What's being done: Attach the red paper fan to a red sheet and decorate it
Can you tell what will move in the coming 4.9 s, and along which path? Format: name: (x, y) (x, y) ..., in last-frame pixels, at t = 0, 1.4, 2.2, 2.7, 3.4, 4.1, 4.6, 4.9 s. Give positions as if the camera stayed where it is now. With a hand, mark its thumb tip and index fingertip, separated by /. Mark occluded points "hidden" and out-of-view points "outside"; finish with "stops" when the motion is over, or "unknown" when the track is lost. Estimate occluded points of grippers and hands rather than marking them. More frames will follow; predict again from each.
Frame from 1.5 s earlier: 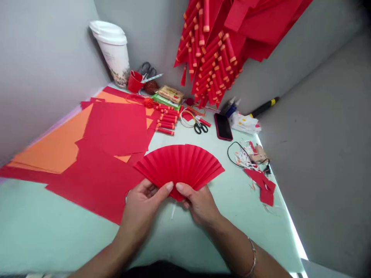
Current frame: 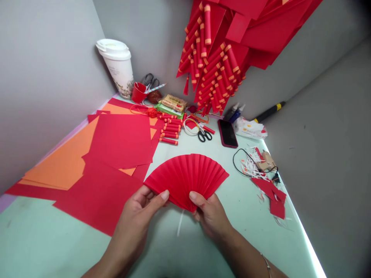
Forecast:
red pleated paper fan: (188, 178) (190, 176) (186, 167) (190, 168) (189, 169) (189, 169) (188, 168) (186, 169)
left hand: (169, 190)/(167, 176) (187, 191)/(184, 185) (188, 190)/(186, 190) (190, 196)/(187, 198) (191, 200)/(186, 199) (192, 199)/(189, 198) (183, 192)/(181, 196) (183, 192)/(181, 195)
right hand: (189, 193)/(192, 205) (191, 191)/(194, 202) (193, 189)/(190, 194) (193, 191)/(189, 204) (190, 193)/(189, 204) (189, 192)/(189, 208) (194, 191)/(190, 202) (194, 189)/(192, 199)

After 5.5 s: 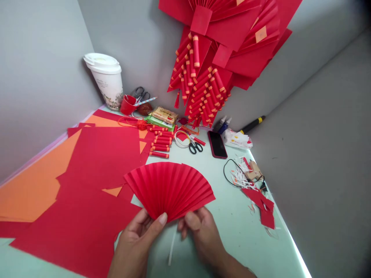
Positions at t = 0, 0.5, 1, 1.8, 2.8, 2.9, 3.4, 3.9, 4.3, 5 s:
red pleated paper fan: (169, 188) (186, 206) (190, 209) (192, 240) (205, 252) (205, 252) (206, 254) (177, 195) (176, 189) (182, 195)
left hand: (168, 214)/(165, 202) (174, 222)/(171, 211) (169, 216)/(164, 207) (171, 225)/(167, 218) (182, 233)/(184, 230) (182, 233)/(184, 231) (188, 231)/(182, 222) (158, 207)/(153, 206) (162, 207)/(156, 207) (177, 217)/(170, 218)
right hand: (185, 212)/(182, 219) (217, 185)/(207, 183) (205, 195)/(204, 200) (208, 198)/(208, 187) (203, 200)/(202, 192) (203, 200)/(202, 192) (200, 202)/(199, 194) (229, 180)/(215, 182) (191, 211)/(186, 215) (181, 218)/(189, 229)

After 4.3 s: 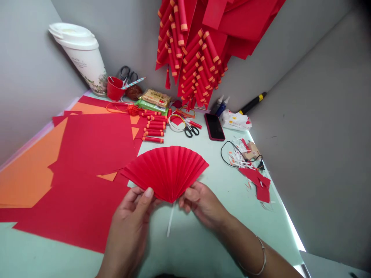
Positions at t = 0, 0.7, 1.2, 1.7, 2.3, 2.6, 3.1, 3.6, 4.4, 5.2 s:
red pleated paper fan: (168, 171) (175, 177) (172, 179) (173, 185) (173, 183) (176, 177) (173, 180) (168, 175) (162, 180) (164, 182)
left hand: (153, 188)/(149, 189) (170, 197)/(165, 198) (173, 200)/(165, 207) (176, 210)/(170, 205) unknown
right hand: (183, 190)/(179, 194) (174, 197)/(182, 207) (175, 199)/(180, 208) (179, 206)/(180, 205) (185, 210)/(184, 214) (181, 197)/(182, 211) (179, 198)/(177, 204) (182, 196)/(178, 198) (179, 201)/(178, 204) (179, 201)/(181, 208)

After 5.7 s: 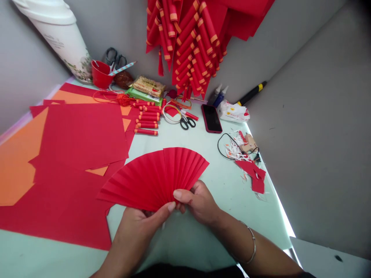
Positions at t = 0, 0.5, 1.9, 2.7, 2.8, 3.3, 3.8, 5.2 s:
red pleated paper fan: (157, 177) (157, 176) (159, 175) (163, 173) stops
left hand: (175, 203)/(173, 199) (174, 203)/(174, 198) (172, 201)/(169, 211) (180, 203)/(171, 199) (179, 203)/(169, 201) (175, 203)/(170, 200) (173, 200)/(171, 201) (175, 198)/(163, 201)

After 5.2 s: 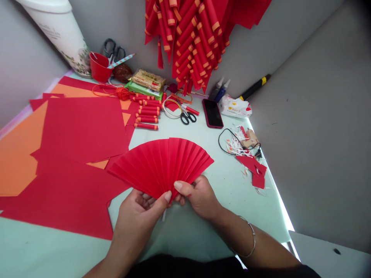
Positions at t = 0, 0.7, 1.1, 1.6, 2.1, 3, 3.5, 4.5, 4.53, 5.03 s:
red pleated paper fan: (163, 166) (162, 167) (165, 165) (169, 165) (168, 166) (167, 164) (167, 164) (167, 162) stops
left hand: (174, 190)/(162, 194) (177, 192)/(164, 193) (176, 192)/(157, 184) (176, 194)/(150, 193) (179, 196)/(157, 182) (174, 193)/(158, 180) (175, 195)/(157, 179) (173, 198)/(164, 176) (173, 197)/(164, 176) (172, 190)/(169, 187)
right hand: (174, 184)/(177, 197) (171, 190)/(172, 197) (170, 190)/(173, 198) (170, 191)/(175, 199) (170, 191)/(175, 199) (170, 189)/(174, 198) (170, 190)/(172, 199) (174, 182)/(176, 196) (174, 182)/(176, 197) (172, 185)/(173, 198)

